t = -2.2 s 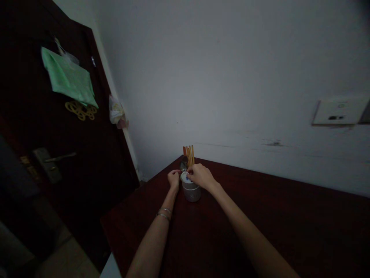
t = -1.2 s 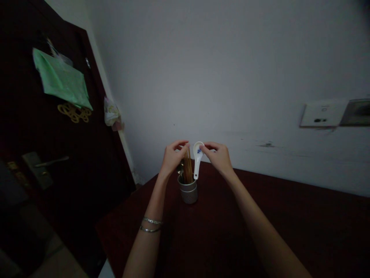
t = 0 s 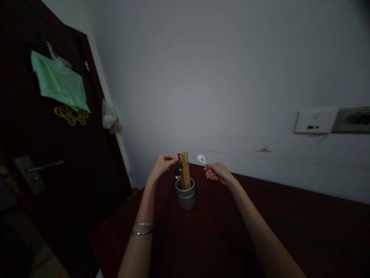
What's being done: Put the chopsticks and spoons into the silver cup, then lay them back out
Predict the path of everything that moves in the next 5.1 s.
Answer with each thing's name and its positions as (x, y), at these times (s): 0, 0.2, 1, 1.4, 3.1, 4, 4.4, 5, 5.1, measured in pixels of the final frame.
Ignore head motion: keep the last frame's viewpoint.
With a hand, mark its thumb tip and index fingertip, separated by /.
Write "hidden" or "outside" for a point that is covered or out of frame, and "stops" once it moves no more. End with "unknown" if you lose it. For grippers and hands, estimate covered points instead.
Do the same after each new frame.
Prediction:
white ceramic spoon: (203, 161) (204, 174) (204, 181) stops
small metal spoon: hidden hidden (178, 181) (175, 168) (166, 199) stops
left hand: (178, 160)/(177, 160) (179, 170)/(178, 169) (177, 172)/(176, 175) (169, 156)/(169, 160) unknown
right hand: (205, 165)/(204, 171) (206, 175)/(205, 180) (206, 183)/(205, 189) (209, 178)/(210, 186) (226, 179)/(223, 178) (226, 179)/(223, 177) (228, 178)/(225, 177) (193, 173)/(189, 170) (189, 187)/(186, 180)

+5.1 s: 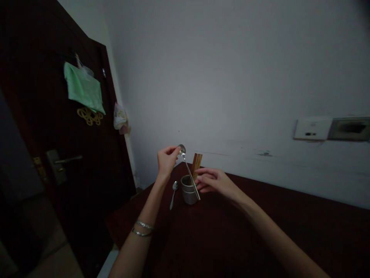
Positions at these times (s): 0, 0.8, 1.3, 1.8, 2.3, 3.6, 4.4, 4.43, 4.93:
long metal spoon: (190, 171) (201, 202) (196, 235) (193, 233) (194, 234) (193, 237) stops
left hand: (181, 147)/(180, 149) (181, 178)/(179, 184) (176, 194)/(173, 194) (173, 190)/(171, 190) (188, 163)/(187, 161) (179, 140)/(178, 138) (174, 177)/(172, 177) (174, 179)/(173, 179) (160, 186)/(157, 186)
right hand: (198, 178)/(194, 174) (212, 208)/(208, 212) (209, 232)/(206, 238) (205, 230)/(201, 233) (206, 229)/(202, 234) (207, 231)/(199, 228) (173, 215)/(174, 215) (172, 218)/(174, 218) (215, 195)/(215, 196)

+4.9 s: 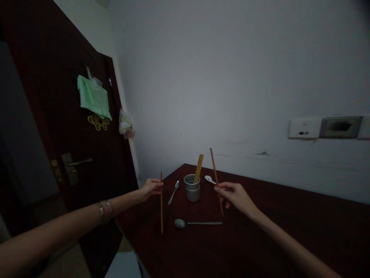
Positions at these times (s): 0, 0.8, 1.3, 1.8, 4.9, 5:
reddish wooden chopstick: (162, 203) (155, 214) stops
reddish wooden chopstick: (217, 181) (228, 195) stops
left hand: (165, 184)/(162, 184) (159, 197)/(156, 194) (187, 166)/(187, 160) (194, 169)/(193, 164) unknown
right hand: (215, 189)/(215, 191) (229, 198)/(231, 199) (206, 174)/(206, 172) (197, 170)/(199, 173) (196, 168)/(196, 170) (196, 168)/(196, 170)

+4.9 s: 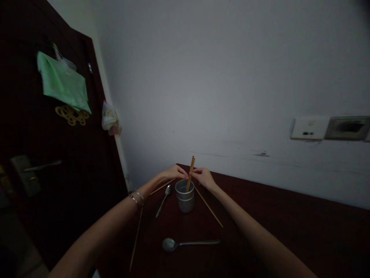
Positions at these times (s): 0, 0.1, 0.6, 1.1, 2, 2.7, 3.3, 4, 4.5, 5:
light wooden chopstick: hidden hidden (182, 153) (181, 164) hidden (188, 173) stops
light wooden chopstick: hidden hidden (202, 158) (233, 185) (232, 192) stops
silver cup: (185, 198) (185, 198) (185, 198) (185, 198) (185, 198) (185, 194) (190, 159) (192, 161) stops
right hand: (190, 173)/(190, 174) (190, 173)/(190, 174) (207, 149)/(206, 150) (223, 174)/(223, 176) (225, 181)/(226, 183) (255, 197)/(250, 197) (259, 198)/(254, 198) (260, 198)/(254, 198) (259, 198)/(254, 198) (212, 208)/(212, 208)

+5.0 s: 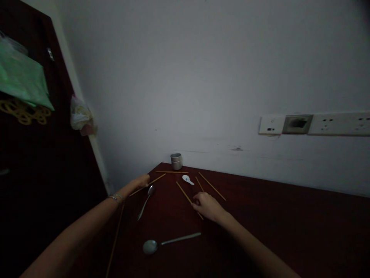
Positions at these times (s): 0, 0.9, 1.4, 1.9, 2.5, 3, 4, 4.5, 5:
reddish wooden chopstick: (202, 189) (202, 189) (203, 193) (203, 197) (195, 197) stops
light wooden chopstick: (190, 201) (174, 204) stops
left hand: (148, 186)/(148, 186) (153, 186)/(152, 187) (157, 180)/(157, 182) (166, 188)/(165, 190) (174, 179)/(177, 178) (235, 202)/(239, 195) (266, 233)/(261, 220) (263, 233)/(261, 222) (262, 234)/(261, 222)
right hand: (194, 204)/(194, 204) (176, 210)/(177, 209) unknown

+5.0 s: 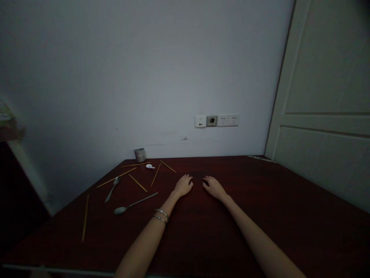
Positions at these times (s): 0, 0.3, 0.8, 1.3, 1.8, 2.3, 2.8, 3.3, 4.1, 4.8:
reddish wooden chopstick: (86, 218) (86, 218) (86, 218) (86, 218) (86, 218) (86, 218) (86, 218) (86, 218) (86, 218) (87, 208)
left hand: (192, 182)/(193, 178) (192, 183)/(193, 178) (193, 182)/(193, 178) (193, 183)/(193, 179) (192, 183)/(192, 179) (192, 183)/(193, 179) (193, 183)/(192, 180) (184, 169)/(187, 168) (98, 186)/(98, 188) (93, 202)/(83, 212)
right hand: (204, 183)/(203, 179) (203, 183)/(203, 180) (204, 183)/(203, 179) (204, 184)/(204, 180) (204, 185)/(203, 181) (205, 187)/(204, 182) (205, 189)/(205, 183) (188, 174)/(186, 173) (150, 175)/(148, 175) (165, 170)/(164, 171)

